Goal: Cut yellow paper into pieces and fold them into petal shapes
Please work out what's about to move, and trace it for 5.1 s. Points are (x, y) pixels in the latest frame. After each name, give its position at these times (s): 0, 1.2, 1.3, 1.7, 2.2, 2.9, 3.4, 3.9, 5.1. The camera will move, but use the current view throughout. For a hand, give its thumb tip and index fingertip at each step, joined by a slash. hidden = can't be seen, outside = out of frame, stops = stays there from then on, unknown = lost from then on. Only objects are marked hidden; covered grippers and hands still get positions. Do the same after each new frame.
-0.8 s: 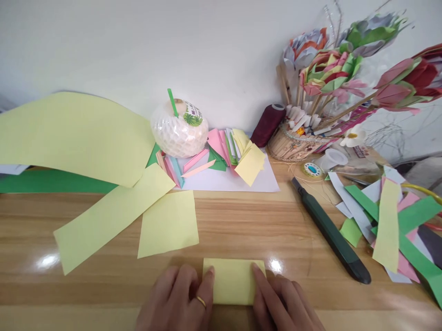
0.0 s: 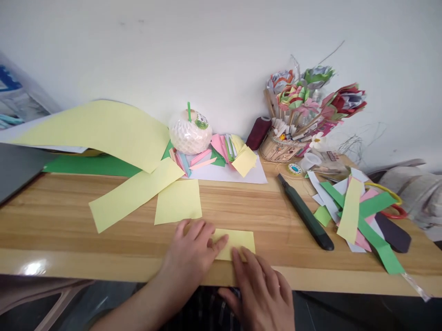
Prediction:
yellow paper square: (233, 245) (219, 221) (218, 218) (223, 221) (224, 218) (223, 218) (223, 217) (223, 217) (222, 220)
dark green utility knife: (306, 213) (301, 207) (297, 205) (295, 219) (255, 279) (256, 278) (260, 272) (255, 244) (295, 229)
left hand: (218, 239)/(227, 237) (205, 256)/(218, 251) (214, 252)/(221, 249) (225, 217)/(234, 212) (222, 214)/(232, 205) (230, 230)/(235, 204) (231, 239)/(235, 204) (232, 242)/(233, 201) (221, 202)/(219, 195)
right hand: (226, 283)/(234, 253) (304, 231)/(306, 215) (304, 218)/(309, 204) (306, 250)/(301, 223) outside/(258, 295) outside/(263, 291) (286, 316)/(264, 278) (265, 270)/(257, 245) (308, 256)/(302, 227)

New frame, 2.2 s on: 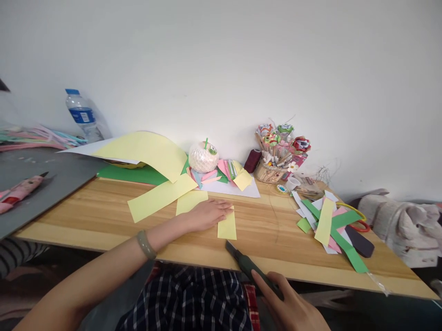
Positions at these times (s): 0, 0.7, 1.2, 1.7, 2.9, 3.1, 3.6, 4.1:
yellow paper square: (227, 223) (226, 223) (226, 222) (226, 222) (224, 227) (220, 226) (243, 178) (243, 178)
yellow paper square: (191, 201) (191, 201) (191, 201) (191, 201) (191, 201) (191, 201) (191, 201) (201, 227)
dark green utility knife: (251, 269) (252, 268) (255, 263) (251, 243) (282, 230) (286, 231) (291, 232) (287, 214)
left hand: (226, 216)/(234, 211) (232, 229)/(236, 210) (233, 234)/(236, 210) (234, 237)/(234, 208) (226, 208)/(224, 204) (227, 208)/(224, 204) (227, 179)/(235, 174) (199, 265)/(203, 229)
right hand: (276, 304)/(253, 272) (276, 299)/(257, 269) (274, 288)/(258, 260) (258, 258)/(253, 239) (288, 244)/(285, 226) (291, 245)/(287, 227) (295, 244)/(292, 228) (284, 223)/(284, 212)

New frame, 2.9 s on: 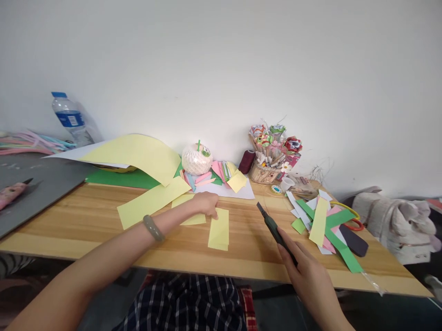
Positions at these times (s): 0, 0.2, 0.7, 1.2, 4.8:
yellow paper square: (219, 230) (215, 230) (237, 179) stops
yellow paper square: (189, 211) (189, 211) (189, 211) (193, 231) (202, 220)
dark green utility knife: (276, 233) (278, 233) (282, 234) (281, 216) (288, 226)
left hand: (219, 211)/(218, 207) (221, 211)/(218, 206) (220, 182)/(228, 176) (191, 271)/(196, 234) (187, 233)/(191, 229)
right hand: (282, 247)/(278, 228) (285, 248)/(280, 229) (289, 246)/(286, 230) (278, 225)/(278, 213) unknown

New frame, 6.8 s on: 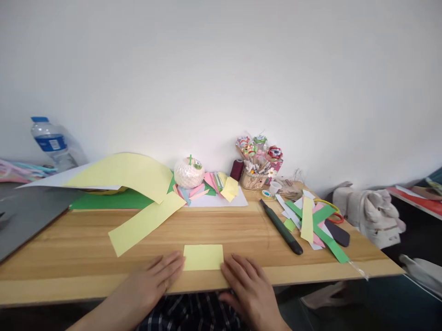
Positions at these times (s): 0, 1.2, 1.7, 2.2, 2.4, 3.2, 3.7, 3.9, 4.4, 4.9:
yellow paper square: (203, 257) (202, 242) (202, 241) (202, 239) (202, 239) (201, 239) (201, 239) (201, 240) (212, 222) (229, 188)
dark green utility knife: (282, 228) hidden hidden hidden (228, 279) (227, 260) (224, 232) (231, 232) (268, 237) (271, 232)
left hand: (159, 277)/(186, 268) (201, 233)/(210, 222) (201, 234)/(209, 222) (202, 237)/(208, 225) (205, 253)/(207, 226) (205, 254)/(208, 226) (204, 253)/(203, 219) (200, 236)/(201, 216) (208, 208)/(207, 204) (216, 214)/(222, 198)

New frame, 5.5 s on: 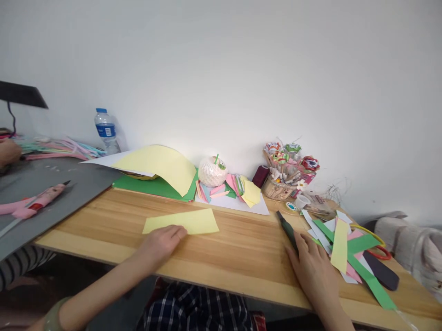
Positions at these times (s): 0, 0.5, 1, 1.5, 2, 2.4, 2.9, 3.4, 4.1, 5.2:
long yellow paper strip: (181, 222) (237, 262) (210, 278) (226, 277) (228, 280) (228, 285) (231, 288) (231, 288) (231, 289) (228, 237)
dark green utility knife: (292, 236) (299, 248) stops
left hand: (174, 238)/(186, 237) (198, 248)/(202, 256) (220, 253)/(220, 255) (229, 262)/(229, 253) (228, 250)/(223, 245) (228, 252)/(221, 249) (227, 252)/(222, 251) (227, 250)/(223, 252) (226, 251)/(224, 253) (220, 245)/(219, 247)
right hand: (289, 246)/(291, 232) (259, 285)/(246, 264) (228, 304)/(224, 296) (242, 258)/(239, 258) (249, 258)/(248, 265) (249, 258)/(249, 270) (252, 260)/(250, 272) (252, 263)/(253, 273) (253, 266)/(255, 278) (241, 258)/(236, 262)

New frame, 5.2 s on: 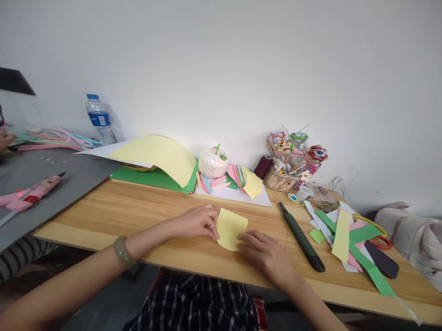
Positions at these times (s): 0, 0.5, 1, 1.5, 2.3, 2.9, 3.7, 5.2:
long yellow paper strip: (231, 230) (230, 229) (231, 226) (229, 232) (219, 221) (218, 228) (225, 234) (228, 236)
left hand: (222, 237)/(222, 239) (244, 301)/(234, 248) (233, 280)/(229, 253) (237, 288)/(232, 251) (202, 227)/(211, 225) (201, 240)/(208, 230) unknown
right hand: (244, 250)/(239, 253) (241, 254)/(235, 254) (217, 254)/(211, 228) (234, 225)/(229, 208) (230, 240)/(224, 231) (223, 225)/(220, 214) (244, 249)/(237, 242) (243, 248)/(239, 238)

